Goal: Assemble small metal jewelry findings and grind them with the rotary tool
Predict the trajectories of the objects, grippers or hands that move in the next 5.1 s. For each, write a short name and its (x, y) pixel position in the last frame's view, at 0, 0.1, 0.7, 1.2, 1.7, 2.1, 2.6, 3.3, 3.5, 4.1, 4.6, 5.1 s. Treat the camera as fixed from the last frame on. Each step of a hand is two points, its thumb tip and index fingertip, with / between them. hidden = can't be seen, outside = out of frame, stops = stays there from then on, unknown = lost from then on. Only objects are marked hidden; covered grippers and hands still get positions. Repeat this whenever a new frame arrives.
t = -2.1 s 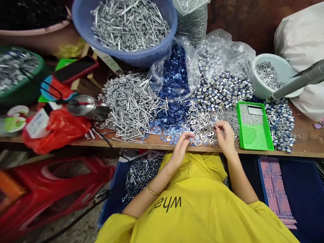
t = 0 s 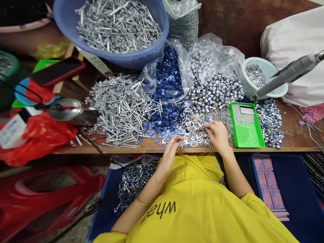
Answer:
metal pin assembly with blue bead: (180, 140) (180, 141) (184, 142) (185, 150) (176, 142) (181, 137) (182, 135) (174, 139) (171, 139) (159, 148) (165, 134) (170, 137)
left hand: (179, 141)/(183, 141) (179, 141)/(183, 141) (182, 141)/(187, 141) (183, 147)/(188, 147) (175, 141)/(179, 141) (180, 136)/(184, 137) (180, 130)/(183, 127) (173, 140)/(178, 135) (168, 140)/(174, 136) (158, 144)/(162, 143) (162, 130)/(165, 130) (170, 132)/(171, 135)
right hand: (207, 128)/(205, 128) (206, 127)/(204, 127) (200, 134)/(198, 133) (193, 145)/(191, 147) (197, 115)/(197, 117) (211, 122)/(208, 121) (180, 147)/(183, 146) (181, 146)/(180, 148) (180, 147)/(178, 144) (182, 143)/(181, 132) (179, 130)/(176, 115) (186, 141)/(188, 139)

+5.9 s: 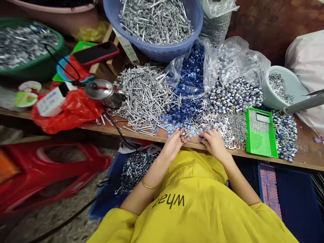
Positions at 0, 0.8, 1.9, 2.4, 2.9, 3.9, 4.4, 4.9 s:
gray electric rotary tool: (309, 103) (309, 103) (323, 131) (311, 134) (312, 135) (310, 143) (307, 155) (310, 127)
metal pin assembly with blue bead: (183, 133) (198, 142) (223, 139) (224, 138) (227, 140) (236, 148) (210, 156) hidden
left hand: (184, 129)/(186, 131) (196, 143)/(202, 143) (223, 136)/(222, 141) (225, 136)/(224, 141) (229, 139)/(227, 144) (238, 147)/(237, 152) (208, 158)/(209, 164) (157, 131)/(158, 128)
right hand: (201, 139)/(200, 137) (203, 148)/(203, 141) (306, 129)/(294, 126) (292, 132)/(283, 131) (293, 131)/(282, 132) unknown

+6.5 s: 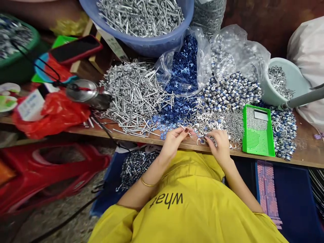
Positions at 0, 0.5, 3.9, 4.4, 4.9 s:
metal pin assembly with blue bead: (188, 131) (202, 140) (182, 138) (186, 140) (190, 139)
left hand: (191, 131)/(195, 132) (195, 141)/(201, 142) (182, 139)/(184, 143) (188, 140)/(190, 143) (190, 139)/(192, 141)

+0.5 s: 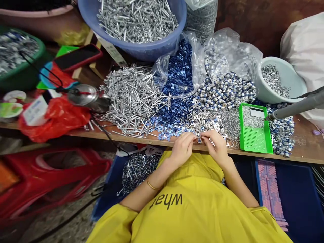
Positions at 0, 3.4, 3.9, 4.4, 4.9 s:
metal pin assembly with blue bead: (198, 139) (179, 138) (183, 139) (187, 139) (194, 137)
left hand: (192, 140)/(198, 140) (179, 139)/(181, 143) (184, 139)/(186, 142) (186, 138)/(189, 140) (194, 136)/(201, 135)

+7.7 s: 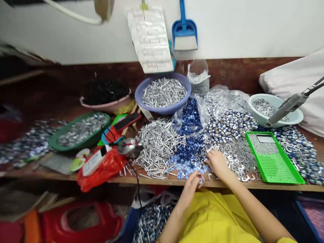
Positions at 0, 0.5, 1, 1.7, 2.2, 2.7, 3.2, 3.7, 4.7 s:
metal pin assembly with blue bead: (200, 179) (203, 173) (211, 173) (206, 177) (202, 173) (202, 170) (206, 171) (199, 173) (177, 172)
left hand: (201, 174)/(203, 182) (204, 169)/(203, 172) (209, 170)/(211, 171) (204, 175)/(207, 174) (201, 171)/(205, 171) (201, 166)/(205, 167) (203, 169)/(206, 167) (197, 171)/(202, 170) (176, 170)/(181, 170)
right hand: (206, 160)/(208, 159) (220, 158)/(215, 157) (219, 171)/(215, 171) (215, 171)/(211, 168) (221, 151)/(217, 152) (225, 151)/(223, 151) (209, 174)/(210, 178) (203, 180)/(202, 184) (199, 166)/(198, 163)

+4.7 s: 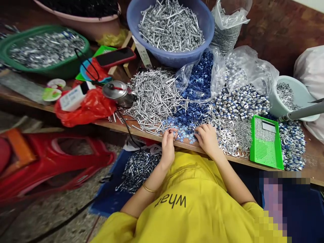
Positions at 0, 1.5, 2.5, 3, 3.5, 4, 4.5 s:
gray electric rotary tool: (306, 112) (306, 112) (306, 112) (306, 112) (306, 112) (306, 112) outside
metal pin assembly with blue bead: (173, 133) (185, 135) (191, 138) (200, 147) (206, 149) (225, 147) (236, 149)
left hand: (172, 131)/(177, 132) (184, 134)/(188, 136) (191, 137)/(195, 139) (198, 144)/(203, 148) (205, 148)/(209, 150) (228, 148)/(229, 155) (238, 149)/(236, 154)
right hand: (196, 133)/(195, 130) (206, 146)/(204, 143) (202, 145)/(204, 143) (206, 153)/(205, 147) (211, 153)/(211, 153) (320, 123)/outside (320, 146)/(304, 140)

